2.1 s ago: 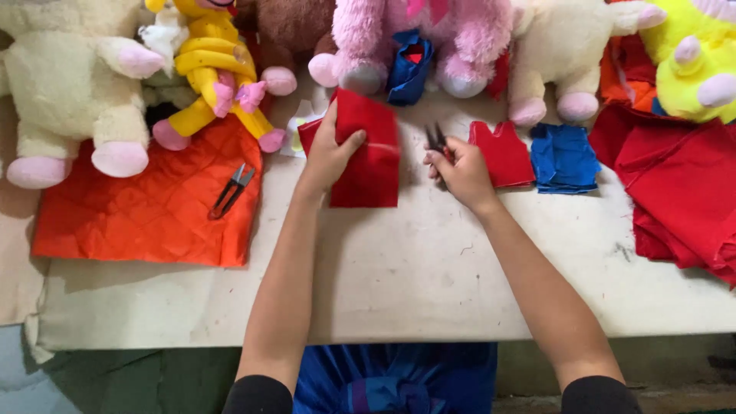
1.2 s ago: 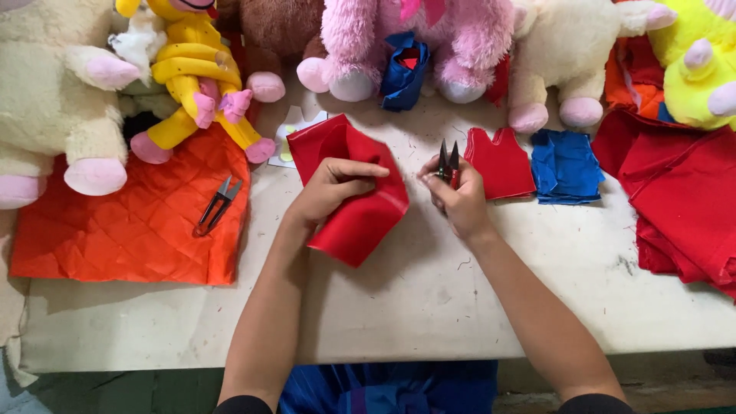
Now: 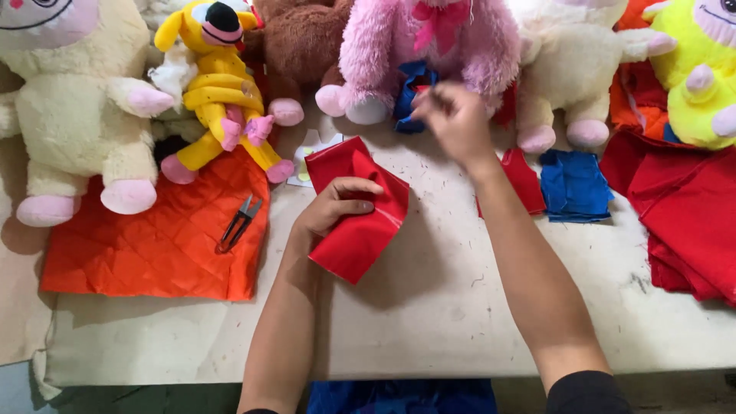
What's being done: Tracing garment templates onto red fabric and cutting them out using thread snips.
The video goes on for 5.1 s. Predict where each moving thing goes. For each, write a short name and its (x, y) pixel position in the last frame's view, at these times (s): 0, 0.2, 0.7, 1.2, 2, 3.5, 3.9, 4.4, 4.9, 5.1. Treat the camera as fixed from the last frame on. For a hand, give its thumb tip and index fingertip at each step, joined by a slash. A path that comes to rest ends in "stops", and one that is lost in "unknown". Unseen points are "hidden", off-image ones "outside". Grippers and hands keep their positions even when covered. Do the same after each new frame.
long red fabric strip with chalk lines: (362, 213) (364, 234) (425, 241) (480, 206) (502, 208) (387, 206) (333, 209) (325, 210) stops
red-handled thread snips: (438, 101) (396, 184) (518, 232) (683, 174) (439, 210) (531, 200) (472, 207) (475, 179) (469, 182) (452, 191)
left hand: (370, 212)/(378, 191) (380, 246)/(392, 230) (366, 215)/(388, 181) (346, 207)/(354, 185) (350, 176)/(347, 155) (388, 179)/(378, 157) (412, 214)/(408, 211) (404, 198)/(426, 187) (407, 204)/(418, 186) (394, 193)/(395, 169)
right hand: (418, 100)/(414, 103) (389, 188)/(371, 179) (492, 280)/(486, 253) (635, 201)/(642, 185) (424, 217)/(439, 198) (508, 198)/(511, 198) (451, 197)/(445, 191) (439, 182)/(454, 191) (452, 180)/(458, 171) (449, 200)/(440, 189)

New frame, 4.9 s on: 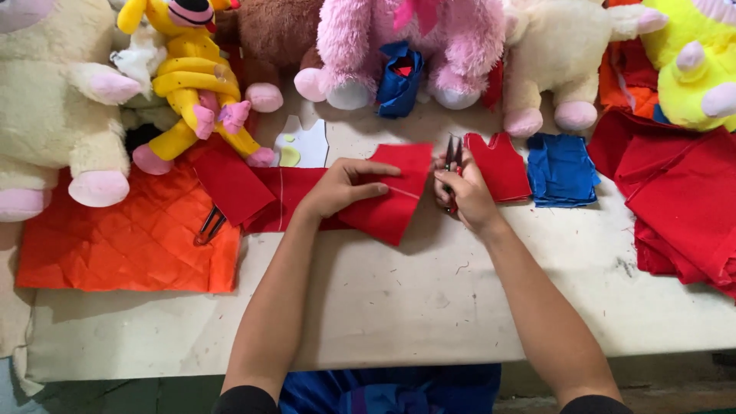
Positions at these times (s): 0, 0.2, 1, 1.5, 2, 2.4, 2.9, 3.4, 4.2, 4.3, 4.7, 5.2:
red-handled thread snips: (452, 167) (434, 177) (422, 186) (420, 195) (417, 196) (417, 193) (417, 192) (416, 194) (434, 197) stops
left hand: (388, 191)/(399, 172) (375, 179)/(376, 154) (371, 178)/(369, 148) (384, 197)/(390, 162) (383, 198)/(390, 162) (382, 195)/(387, 159) (384, 196)/(389, 158) (389, 201)/(394, 160) (396, 208)/(403, 169) (396, 207)/(403, 167) (399, 208)/(408, 169) (403, 211)/(410, 170)
right hand: (434, 165)/(441, 155) (432, 186)/(422, 174) (411, 189)/(405, 191) (414, 188)/(426, 221) (412, 186)/(425, 218) (415, 187)/(420, 215) (415, 186)/(422, 216) (413, 186)/(425, 217) (413, 192)/(422, 214) (412, 192)/(422, 214) (412, 192)/(419, 213) (408, 190)/(412, 209)

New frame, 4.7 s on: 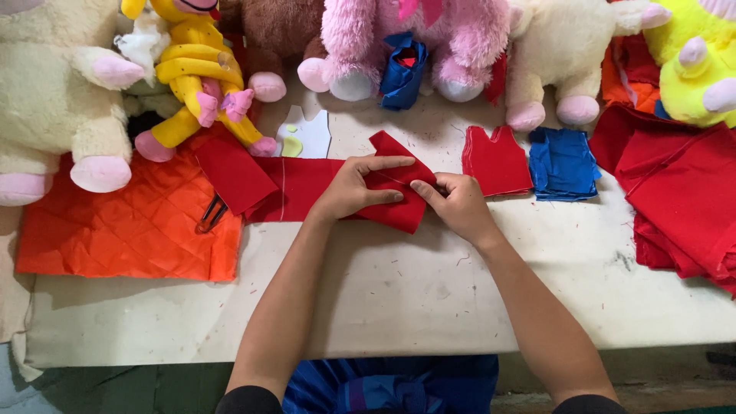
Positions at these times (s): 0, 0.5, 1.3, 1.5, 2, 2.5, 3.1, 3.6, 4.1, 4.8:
left hand: (402, 198)/(412, 159) (406, 201)/(414, 161) (409, 206)/(419, 165) (406, 202)/(416, 160) (406, 203)/(421, 163) (407, 208)/(423, 165) (408, 210)/(423, 162) (410, 214)/(425, 162) stops
right hand: (415, 182)/(421, 204) (412, 181)/(415, 200) (413, 182)/(423, 207) (414, 180)/(425, 206) (411, 182)/(421, 205) (410, 183)/(417, 199) (411, 187)/(415, 197) (409, 188)/(413, 189) (412, 194)/(414, 185) (414, 193)/(411, 195)

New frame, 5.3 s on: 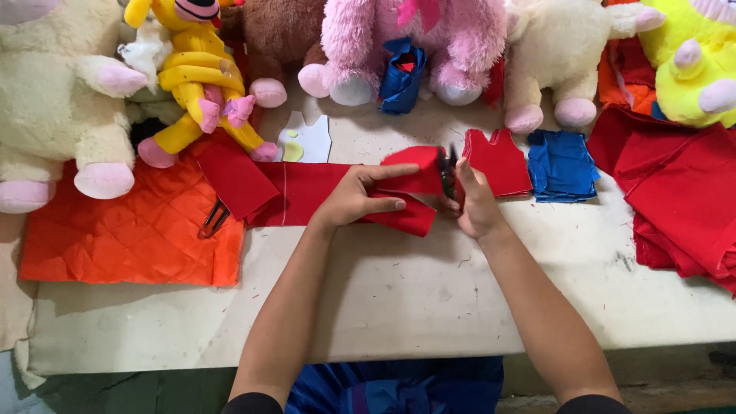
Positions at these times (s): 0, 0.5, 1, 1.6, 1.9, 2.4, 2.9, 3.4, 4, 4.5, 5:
long red fabric strip with chalk lines: (317, 191) (318, 191) (318, 192) (308, 202) (305, 202) (305, 202) (304, 201) (315, 198) (317, 205) (365, 211) (368, 229)
red-handled thread snips: (449, 175) (464, 172) (457, 168) (471, 132) (460, 137) (435, 128) (415, 173) (451, 150) (449, 157) (500, 140) (524, 130)
small red fabric rectangle: (414, 169) (426, 181) (413, 170) (431, 146) (422, 147) (417, 145) (420, 136) stops
left hand: (405, 208)/(416, 166) (397, 182)/(395, 165) (405, 168)/(413, 162) (402, 240)/(419, 219) (403, 240)/(421, 216) (403, 243)/(421, 217) (397, 186)/(393, 155) (402, 201)/(396, 136) (396, 209)/(400, 138) (386, 241)/(397, 195) (298, 278)/(323, 259)
right hand: (460, 147)/(443, 178) (439, 177)/(456, 186) (432, 170)/(446, 186) (450, 132)/(456, 133) (449, 140)/(456, 138) (432, 132)/(430, 120) (396, 182)/(411, 195) (418, 178)/(434, 164) (417, 166)/(428, 173) (479, 127)/(485, 136) (490, 129)/(506, 132)

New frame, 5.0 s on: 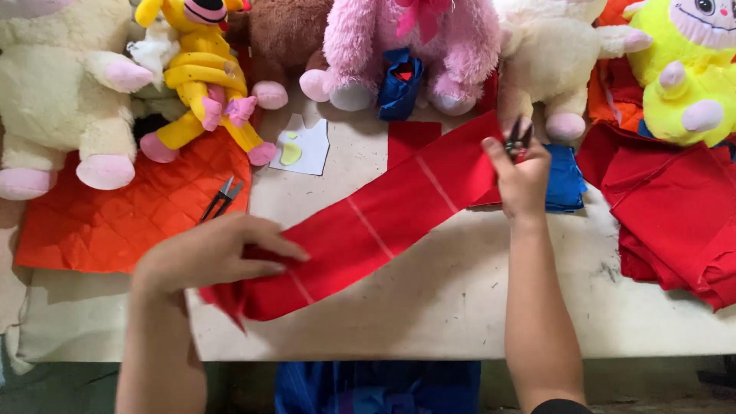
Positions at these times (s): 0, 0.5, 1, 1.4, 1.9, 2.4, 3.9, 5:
long red fabric strip with chalk lines: (362, 230) (319, 250) (341, 252) (334, 248) (325, 243) (327, 241) (333, 245) (333, 246)
red-handled thread snips: (516, 141) (469, 159) (486, 148) (465, 151) (427, 181) (419, 179) (420, 182) (418, 190)
left hand: (291, 273)/(316, 256) (394, 199)/(393, 136) (421, 201)/(446, 183) (385, 176)/(395, 152) (373, 160)/(379, 114) (375, 165)/(378, 114) (383, 172)/(389, 120) (386, 178)/(394, 125)
right hand: (484, 140)/(499, 143) (434, 159)/(444, 156) (451, 145)/(461, 145) (444, 149)/(443, 142) (430, 164)/(412, 186) (421, 169)/(417, 199) (416, 171)/(418, 204) (411, 172)/(424, 213)

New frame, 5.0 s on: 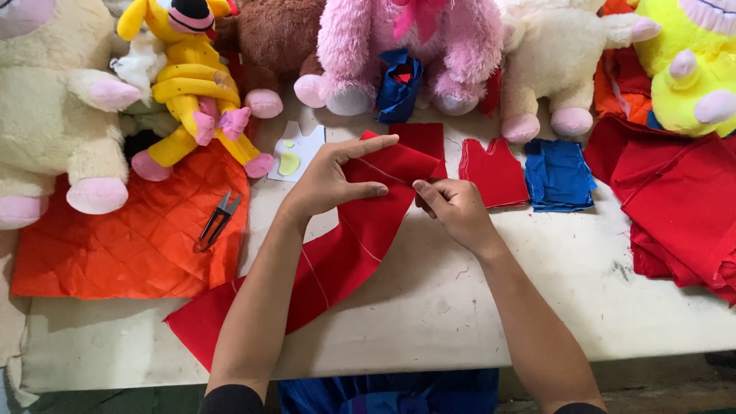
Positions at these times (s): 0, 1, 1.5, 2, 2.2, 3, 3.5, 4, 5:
left hand: (388, 188)/(395, 133) (398, 198)/(408, 143) (398, 196)/(406, 139) (398, 197)/(406, 139) (401, 200)/(411, 143) (404, 205)/(416, 148) (404, 206)/(418, 149) (409, 210)/(423, 154) (393, 201)/(422, 158)
right hand: (414, 180)/(429, 221) (413, 185)/(424, 223) (408, 181)/(422, 220) (406, 181)/(417, 219) (407, 182)/(417, 216) (398, 182)/(410, 211) (401, 183)/(408, 205) (402, 189)/(408, 204) (398, 192)/(395, 189)

